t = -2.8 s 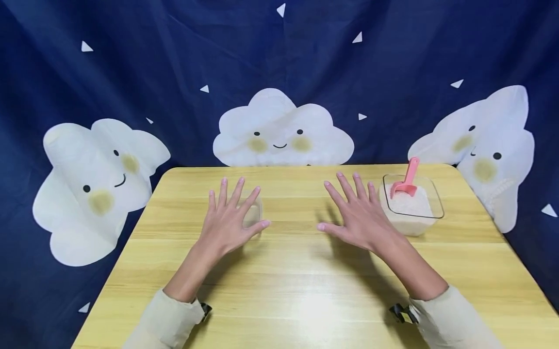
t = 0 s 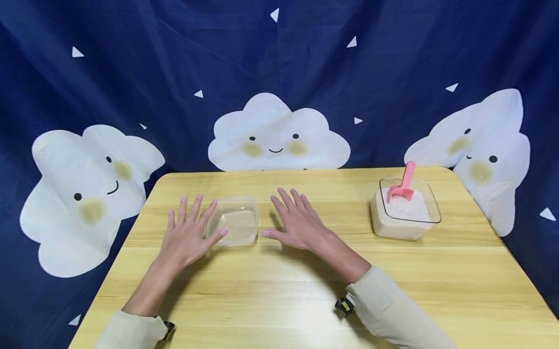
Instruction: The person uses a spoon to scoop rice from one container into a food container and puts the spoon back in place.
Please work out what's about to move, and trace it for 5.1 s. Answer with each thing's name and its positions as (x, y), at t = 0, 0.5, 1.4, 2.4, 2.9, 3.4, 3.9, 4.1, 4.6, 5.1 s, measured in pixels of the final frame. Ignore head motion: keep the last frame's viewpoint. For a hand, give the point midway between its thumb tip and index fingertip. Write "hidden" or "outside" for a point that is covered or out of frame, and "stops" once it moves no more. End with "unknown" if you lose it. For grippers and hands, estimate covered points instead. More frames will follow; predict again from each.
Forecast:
clear plastic food container: (233, 221) (233, 221) (234, 221) (235, 221) (238, 222) (244, 224) (251, 224) (257, 223) (269, 222) (282, 223)
left hand: (217, 216) (214, 217) (212, 217) (210, 221) (211, 229) (215, 233) (224, 232) (229, 232) (241, 229) (255, 230)
right hand: (266, 214) (256, 216) (249, 216) (257, 213) (261, 221) (268, 224) (274, 221) (278, 221) (290, 219) (303, 219)

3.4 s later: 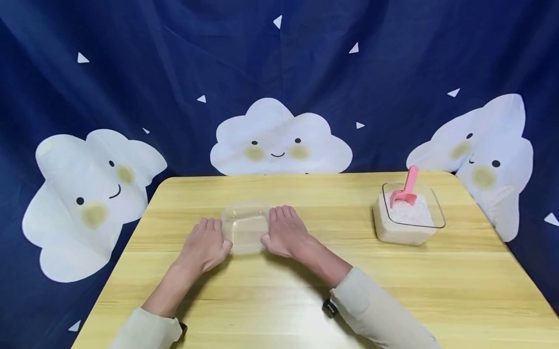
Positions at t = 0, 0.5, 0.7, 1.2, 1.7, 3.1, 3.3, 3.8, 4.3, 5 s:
clear plastic food container: (246, 228) (254, 228) (259, 227) (271, 226) (284, 227) (304, 226) (307, 226) (312, 227) stops
left hand: (217, 237) (226, 236) (231, 236) (243, 233) (257, 234) (278, 233) (280, 233) (285, 234) stops
right hand: (270, 228) (276, 225) (280, 225) (292, 223) (306, 224) (325, 223) (329, 224) stops

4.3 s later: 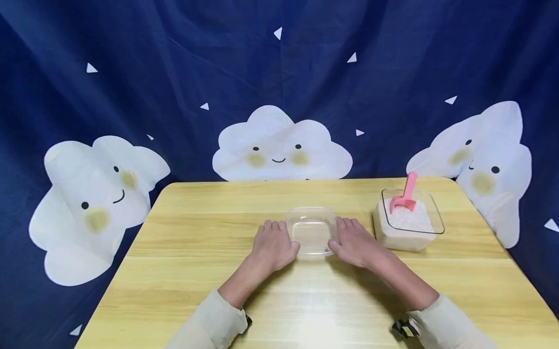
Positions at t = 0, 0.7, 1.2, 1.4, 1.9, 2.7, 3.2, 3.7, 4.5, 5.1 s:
right hand: (332, 228) (332, 227) (331, 223) (332, 221) (341, 218) (369, 201) (385, 195) (394, 193) (411, 189) (423, 195)

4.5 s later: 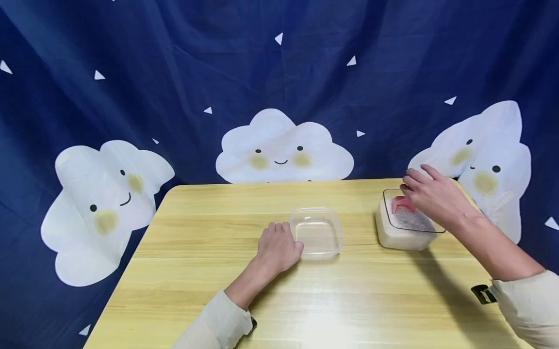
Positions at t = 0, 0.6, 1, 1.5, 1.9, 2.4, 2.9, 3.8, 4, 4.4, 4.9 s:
pink plastic scoop: (406, 200) (411, 204) (413, 204) (414, 204) (412, 206) (412, 210) (416, 212) (418, 211) (418, 211) (417, 209) (409, 203)
right hand: (411, 189) (423, 195) (424, 197) (428, 199) (429, 200) (428, 205) (431, 207) (439, 207) (440, 206) (439, 204) (428, 200)

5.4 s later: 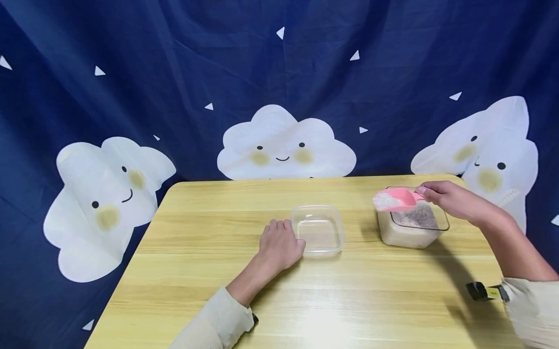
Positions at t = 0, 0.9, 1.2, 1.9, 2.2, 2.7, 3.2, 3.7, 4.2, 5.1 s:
pink plastic scoop: (399, 199) (367, 203) (356, 206) (342, 212) (338, 215) (336, 217) (336, 220) (337, 215) (349, 204) (380, 194)
right hand: (417, 195) (384, 197) (373, 198) (358, 204) (355, 205) (352, 206) (352, 209) (354, 205) (370, 196) (405, 188)

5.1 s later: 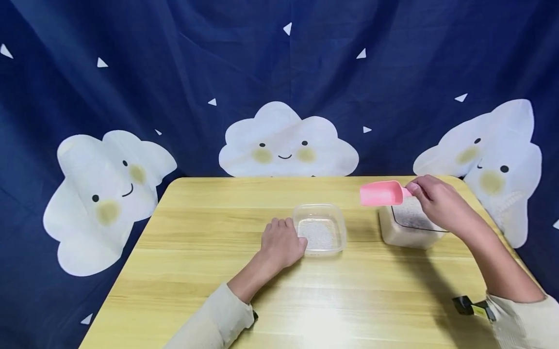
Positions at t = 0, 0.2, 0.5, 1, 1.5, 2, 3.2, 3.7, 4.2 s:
pink plastic scoop: (384, 194) (390, 194) (400, 197) (412, 201) (422, 206) (426, 208) (415, 213) (416, 214) (422, 216)
right hand: (410, 189) (416, 191) (425, 195) (439, 199) (449, 206) (454, 204) (435, 211) (436, 208) (444, 211)

